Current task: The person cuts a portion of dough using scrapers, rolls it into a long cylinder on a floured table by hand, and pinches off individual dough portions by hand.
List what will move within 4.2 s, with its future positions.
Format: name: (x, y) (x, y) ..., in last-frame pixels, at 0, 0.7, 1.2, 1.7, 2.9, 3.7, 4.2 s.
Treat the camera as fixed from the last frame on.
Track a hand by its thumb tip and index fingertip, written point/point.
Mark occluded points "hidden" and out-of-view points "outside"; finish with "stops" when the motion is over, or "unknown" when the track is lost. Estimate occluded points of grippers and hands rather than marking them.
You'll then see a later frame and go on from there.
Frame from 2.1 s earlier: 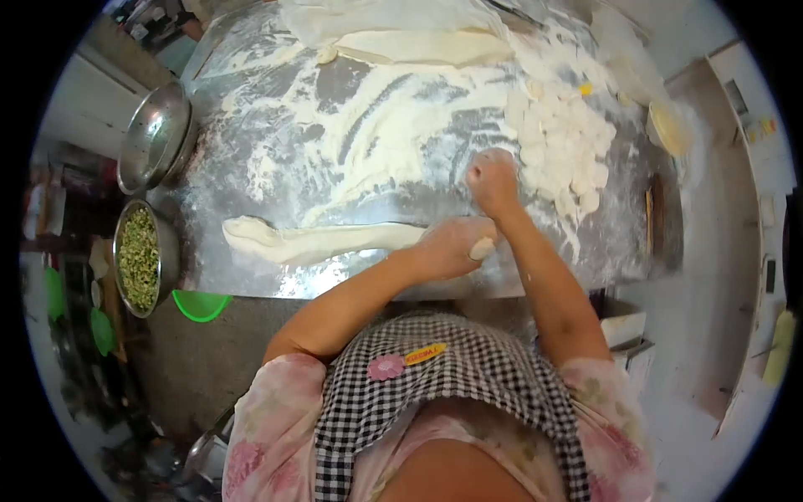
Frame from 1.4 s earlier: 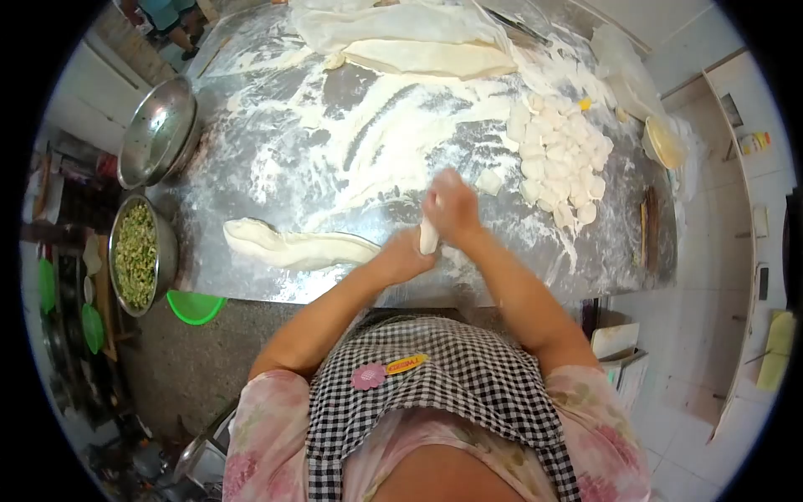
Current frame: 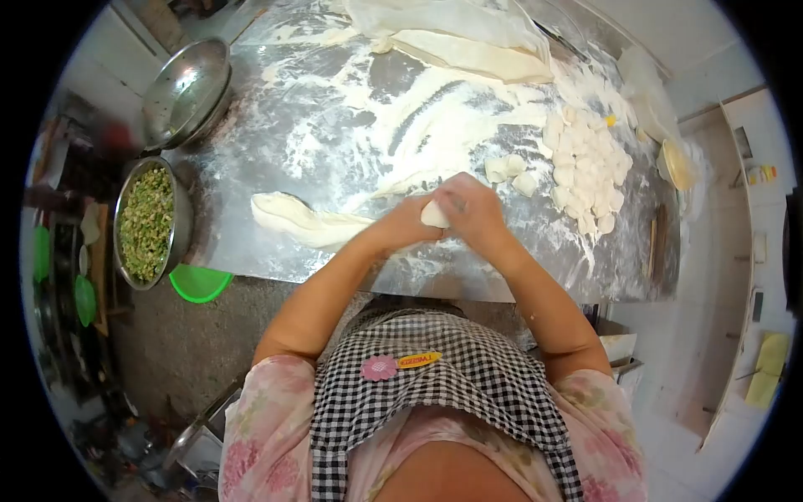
stacked empty steel bowls: (187, 94) (187, 94) (187, 94) (180, 95) (565, 73) (700, 246) (700, 233)
small dough piece: hidden hidden (408, 209) (497, 218) (484, 250) stops
left hand: (444, 238)/(449, 208) (422, 229)/(420, 204) (428, 267)/(431, 237) (169, 125)/(191, 120) (551, 123)/(539, 107) (682, 240)/(679, 240) (674, 206)/(662, 203)
right hand: (441, 198)/(440, 196) (433, 197)/(422, 203) (404, 208)/(406, 204) (516, 203)/(510, 199) (658, 272)/(666, 266) (660, 320)/(664, 316) (660, 273)/(667, 265)

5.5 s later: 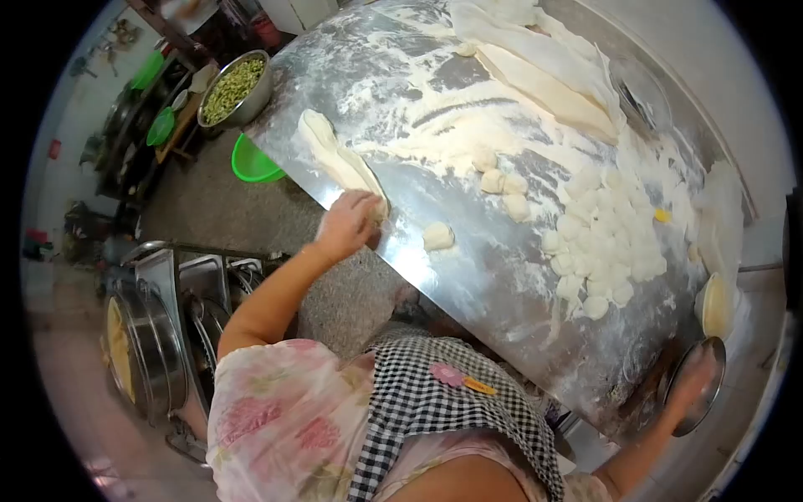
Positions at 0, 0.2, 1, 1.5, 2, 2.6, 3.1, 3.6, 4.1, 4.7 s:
long dough log: (344, 166) (344, 164) (380, 196) (434, 232) (455, 190) (429, 184) (434, 216) (473, 216) (437, 204) (451, 189)
left hand: (371, 222)/(379, 203) (341, 191)/(364, 162) (422, 241)/(440, 216) (382, 224)/(393, 197) (425, 139)/(424, 116) (371, 169)/(374, 155) (444, 244)/(470, 224) (454, 207)/(465, 183) (407, 196)/(425, 175) (420, 183)/(432, 162)
right hand: (688, 350)/(696, 345) (455, 283)/(451, 257) (470, 252)/(466, 225) (469, 280)/(485, 243) (507, 192)/(538, 184) (518, 205)/(547, 198) (479, 278)/(501, 258) (497, 238)/(532, 228) (474, 223)/(507, 207) (453, 265)/(475, 240)

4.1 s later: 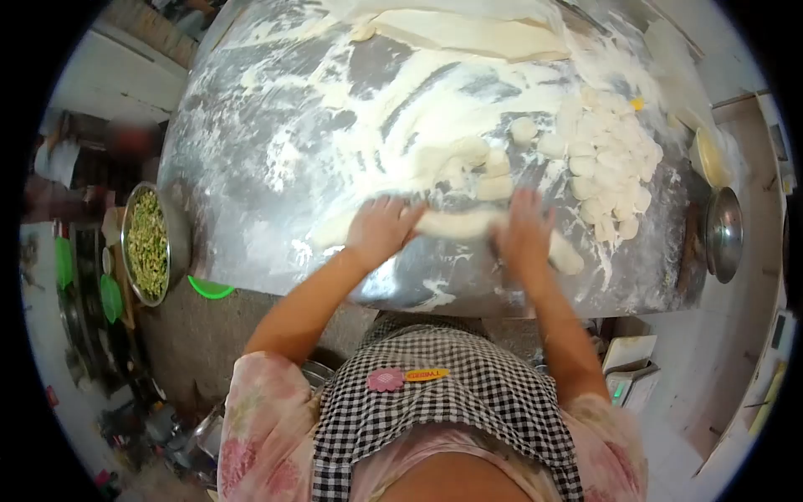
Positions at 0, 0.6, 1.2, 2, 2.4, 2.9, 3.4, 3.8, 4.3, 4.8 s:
long dough log: (448, 225) (456, 204) (494, 221) (479, 233) (467, 228) (440, 227) (428, 230) (436, 228) (441, 229) (431, 249)
small dough piece: hidden hidden hidden hidden hidden hidden (514, 246) (549, 192) stops
left hand: (414, 237)/(416, 203) (427, 223)/(423, 191) (497, 245)/(497, 208) (553, 258)/(552, 243) (551, 269)/(570, 240) (522, 253)/(525, 188) (516, 276)/(523, 264) (517, 261)/(535, 220) (507, 263)/(519, 209) (514, 293)/(521, 270)
right hand: (497, 224)/(519, 189) (504, 278)/(511, 243) (561, 215)/(568, 190) (565, 229)/(567, 224) (581, 206)/(576, 201) (536, 222)/(523, 216) (514, 236)/(519, 236) (531, 232)/(523, 227) (533, 238)/(521, 237) (525, 251)/(530, 253)

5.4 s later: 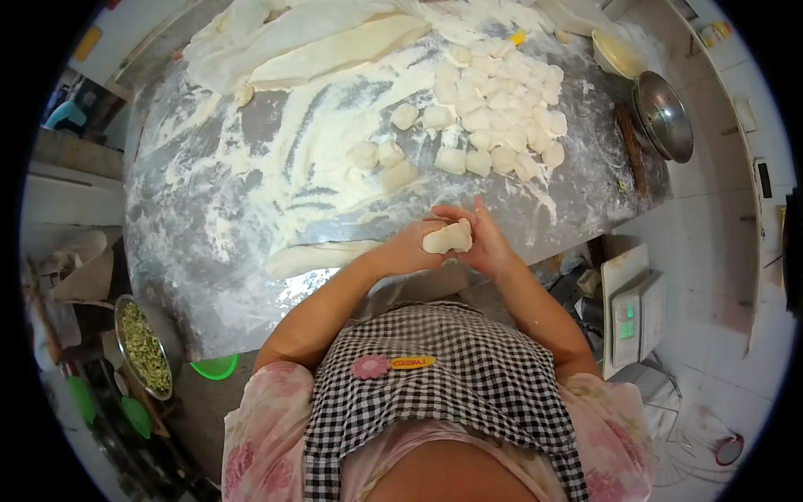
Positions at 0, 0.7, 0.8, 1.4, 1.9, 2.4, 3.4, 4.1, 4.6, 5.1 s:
long dough log: (358, 254) (360, 254) (360, 254) (362, 254) (336, 261) (351, 254) (340, 259) (340, 265) (322, 273) (353, 262)
small dough piece: hidden (458, 259) (485, 269) (516, 192) stops
small dough piece: hidden hidden hidden hidden (408, 251) (399, 204) (399, 204) (399, 204) hidden hidden
left hand: (443, 255)/(462, 235) (449, 244)/(441, 219) (447, 246)/(440, 216) (434, 260)/(439, 222) (427, 267)/(430, 250) (421, 246)/(420, 212) (405, 257)/(397, 213) (397, 267)/(392, 236) (367, 281)/(370, 259) (390, 267)/(386, 237)
right hand: (471, 198)/(435, 211) (449, 250)/(447, 241) (479, 254)/(472, 248) (449, 221)/(438, 222) (402, 237)/(407, 236) (426, 218)/(418, 222) (400, 223)/(395, 231) (402, 230)/(393, 241) (331, 239)/(334, 241) (393, 236)/(387, 242)

